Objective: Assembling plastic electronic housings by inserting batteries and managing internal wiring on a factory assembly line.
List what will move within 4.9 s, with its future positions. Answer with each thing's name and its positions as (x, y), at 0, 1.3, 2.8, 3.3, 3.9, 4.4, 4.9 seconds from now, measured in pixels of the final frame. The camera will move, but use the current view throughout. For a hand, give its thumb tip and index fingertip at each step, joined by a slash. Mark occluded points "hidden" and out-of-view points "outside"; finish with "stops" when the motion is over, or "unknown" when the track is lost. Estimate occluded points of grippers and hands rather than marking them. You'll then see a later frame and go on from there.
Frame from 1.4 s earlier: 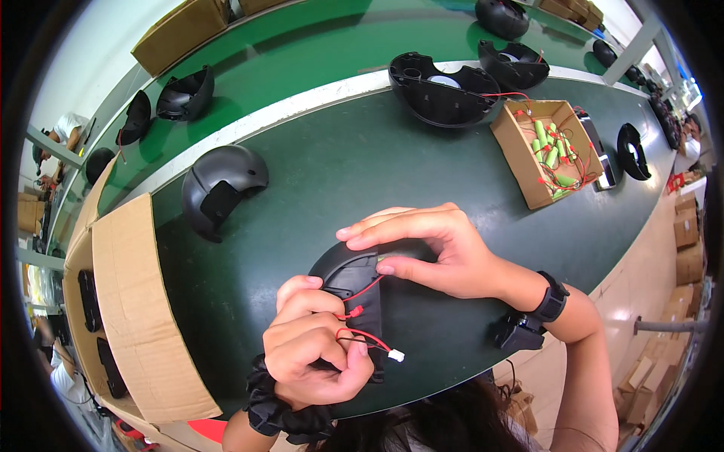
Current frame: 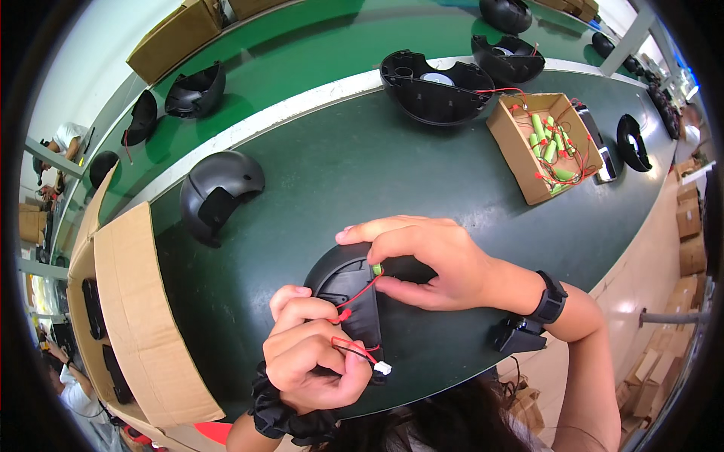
black housing half with wires: (346, 298) (315, 280) (326, 292) (325, 285) (338, 318) (304, 7) (348, 17)
black housing cover half: (221, 192) (225, 187) (382, 290) (374, 289) (387, 335) outside (384, 14)
green battery with red lead: (377, 269) (326, 243) hidden hidden hidden hidden hidden
left hand: (357, 339)/(339, 366) (321, 304)/(311, 339) (338, 342)/(318, 371) (323, 324)/(300, 352) (304, 335)/(286, 327) (294, 279)/(290, 304) (316, 277)/(299, 305)
right hand: (383, 277)/(358, 243) (245, 187)/(221, 151) (409, 296)/(379, 222) (414, 319)/(383, 213) (446, 352)/(333, 260) (321, 27)/outside (386, 52)/(403, 15)

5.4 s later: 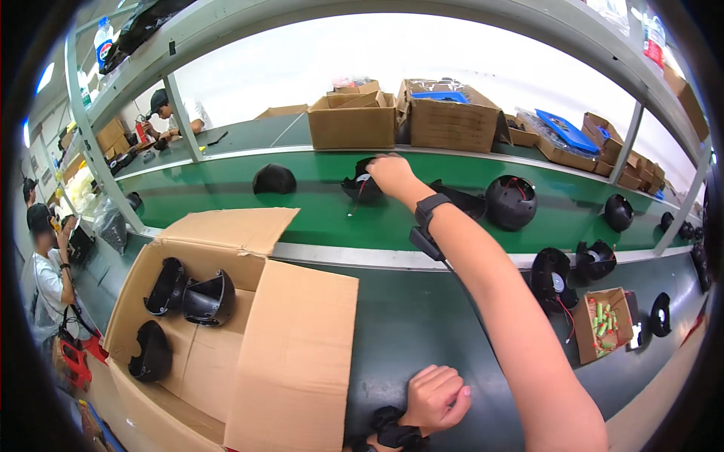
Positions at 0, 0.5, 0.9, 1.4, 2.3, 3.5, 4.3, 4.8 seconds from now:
black housing half with wires: (363, 182) (369, 182) (392, 196) (469, 376) (466, 371) (466, 392) (459, 399) (463, 406)
green battery with red lead: hidden hidden hidden hidden hidden (596, 307) (504, 373) (497, 382)
left hand: (467, 384)/(450, 396) (461, 377)/(443, 391) (460, 378)/(448, 388) (474, 398)/(469, 378) (475, 411)/(475, 386) (480, 403)/(449, 424) (464, 411)/(448, 433) (486, 414)/(460, 438)
right hand: (376, 174)/(374, 175) (380, 177)/(379, 177) (395, 195)/(400, 190) (497, 359)/(496, 351) (507, 411)/(505, 403) (599, 304)/(607, 296) (519, 369)/(509, 375) (507, 377)/(498, 383)

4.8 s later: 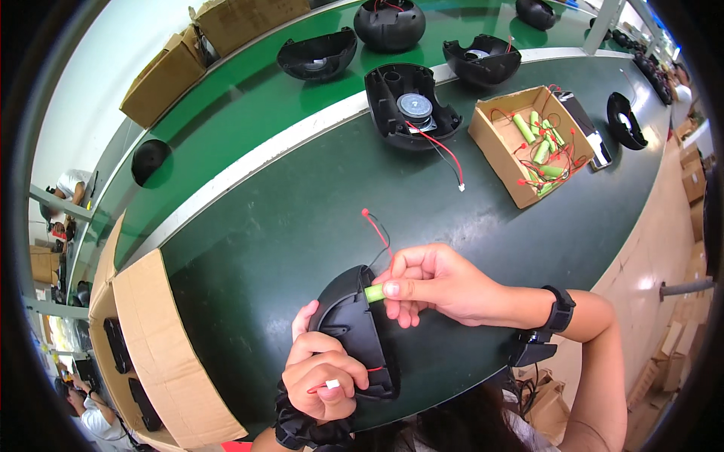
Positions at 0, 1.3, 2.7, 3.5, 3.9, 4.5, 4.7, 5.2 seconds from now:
black housing half with wires: (355, 331) (383, 324) (365, 346) (338, 329) (337, 319) (306, 311) (304, 305) (317, 313)
black housing cover half: (317, 55) (317, 55) (317, 55) (317, 55) (390, 39) (339, 225) (367, 299) (374, 302)
green battery with red lead: (377, 293) hidden hidden (348, 298) (342, 284) (286, 278) (289, 272) hidden
left hand: (330, 373)/(345, 389) (361, 363)/(371, 373) (360, 382)/(351, 387) (321, 360)/(325, 372) (314, 341)/(323, 344) (268, 320)/(290, 334) (265, 315)/(285, 331) (310, 335)/(314, 345)
right hand: (386, 284)/(383, 291) (401, 296)/(372, 268) (388, 314)/(352, 291) (370, 28)/(368, 19) (412, 38)/(422, 45) (432, 218)/(385, 156) (425, 355)/(412, 293) (410, 369)/(360, 233)

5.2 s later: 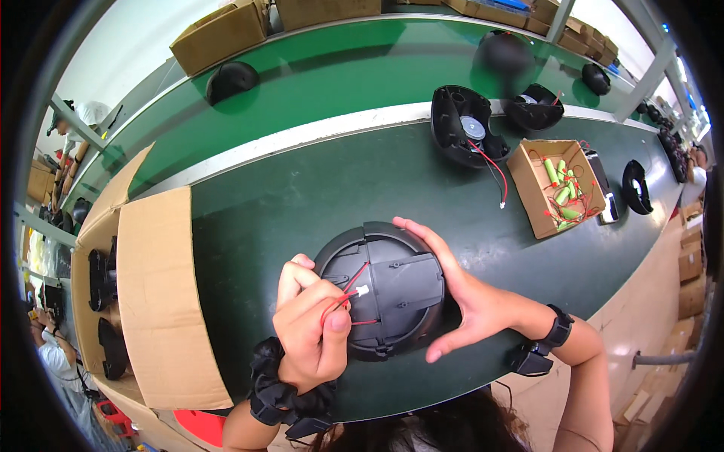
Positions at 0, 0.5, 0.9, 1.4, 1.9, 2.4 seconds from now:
black housing half with wires: (348, 288) (351, 291) (355, 288) (370, 337) (304, 81) (316, 70)
black housing cover half: (407, 288) (413, 291) (416, 288) (427, 332) (348, 72) (343, 62)
left hand: (351, 303)/(343, 317) (367, 315)/(352, 324) (362, 308)/(353, 317) (370, 323)/(367, 330) (289, 255)/(302, 241) (318, 252)/(317, 250)
right hand: (424, 359)/(412, 220) (423, 361)/(415, 227) (421, 360)/(423, 224) (461, 357)/(373, 246) (320, 109)/(362, 48) (334, 60)/outside

